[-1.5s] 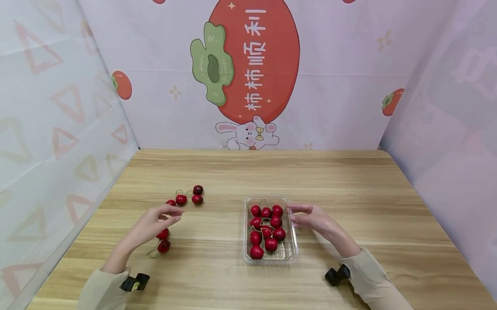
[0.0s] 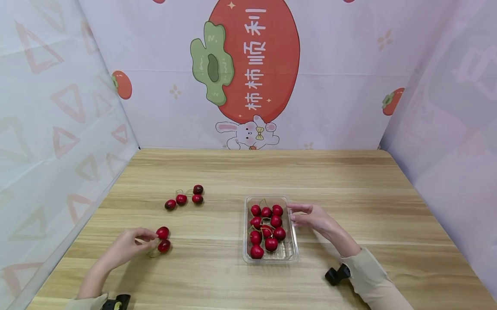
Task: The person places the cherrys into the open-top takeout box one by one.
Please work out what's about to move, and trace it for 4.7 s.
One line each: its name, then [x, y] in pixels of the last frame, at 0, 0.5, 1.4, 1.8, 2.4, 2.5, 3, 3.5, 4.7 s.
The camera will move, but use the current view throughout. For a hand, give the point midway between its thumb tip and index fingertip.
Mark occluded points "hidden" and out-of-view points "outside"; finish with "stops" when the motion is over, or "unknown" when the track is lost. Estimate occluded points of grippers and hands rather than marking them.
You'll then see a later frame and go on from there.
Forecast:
pair of red cherries: [163, 239] [163, 239] [163, 239] [164, 241] [167, 239] [168, 238] [171, 236] [177, 229] [202, 215]
left hand: [155, 243] [154, 251] [154, 253] [154, 252] [155, 251] [156, 250] [159, 246] [165, 239] [189, 222]

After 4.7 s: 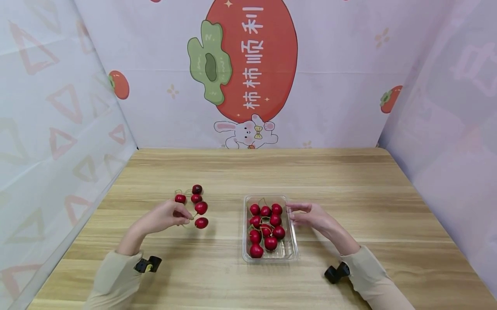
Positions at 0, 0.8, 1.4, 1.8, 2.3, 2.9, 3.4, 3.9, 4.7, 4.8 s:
pair of red cherries: [201, 215] [223, 210] [241, 209] [251, 213] [262, 220] [271, 228] [276, 237] [279, 241] [279, 245] [279, 245]
left hand: [189, 222] [212, 216] [230, 215] [240, 216] [251, 223] [261, 231] [265, 238] [269, 242] stops

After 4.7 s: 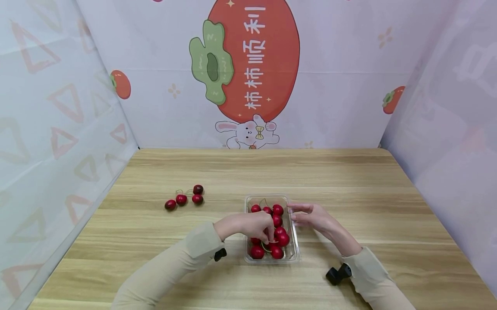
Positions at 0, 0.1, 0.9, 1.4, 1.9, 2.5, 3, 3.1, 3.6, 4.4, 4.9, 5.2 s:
left hand: [270, 246] [270, 246] [269, 232] [258, 222] [241, 211] [222, 202] [210, 195] [208, 194] [199, 190] [190, 189] stops

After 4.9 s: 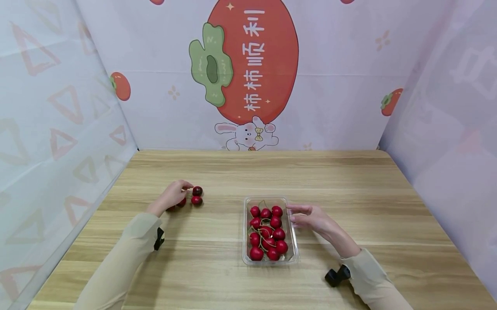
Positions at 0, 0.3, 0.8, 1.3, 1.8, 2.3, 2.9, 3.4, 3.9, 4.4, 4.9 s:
pair of red cherries, one darker: [197, 196] [197, 196] [197, 196] [197, 196] [198, 197] [201, 197] [205, 193] [208, 191] [212, 190] [219, 190] [227, 191]
left hand: [189, 190] [189, 191] [188, 192] [188, 192] [188, 192] [191, 190] [195, 186] [196, 184] [199, 184] [206, 184] [215, 185]

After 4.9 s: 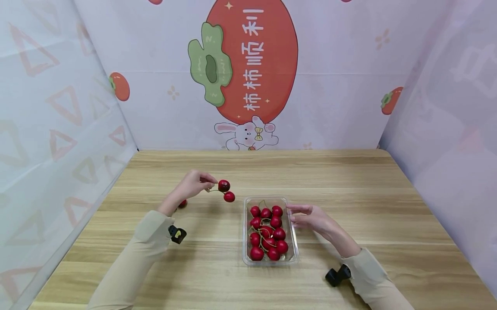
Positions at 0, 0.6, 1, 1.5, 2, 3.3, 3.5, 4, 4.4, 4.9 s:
pair of red cherries, one darker: [227, 191] [237, 194] [247, 197] [258, 202] [264, 208] [269, 216] stops
left hand: [214, 185] [225, 187] [235, 189] [247, 193] [255, 198] [259, 206] [260, 207] [260, 208] [260, 208] [260, 203]

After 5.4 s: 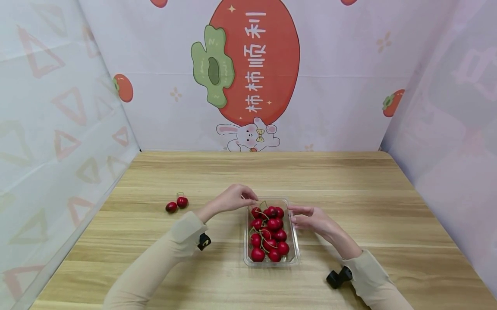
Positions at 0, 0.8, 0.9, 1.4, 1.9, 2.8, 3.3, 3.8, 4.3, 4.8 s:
left hand: [257, 203] [229, 192] [226, 192] [212, 190] [199, 189] [183, 189] [181, 190] [181, 191] stops

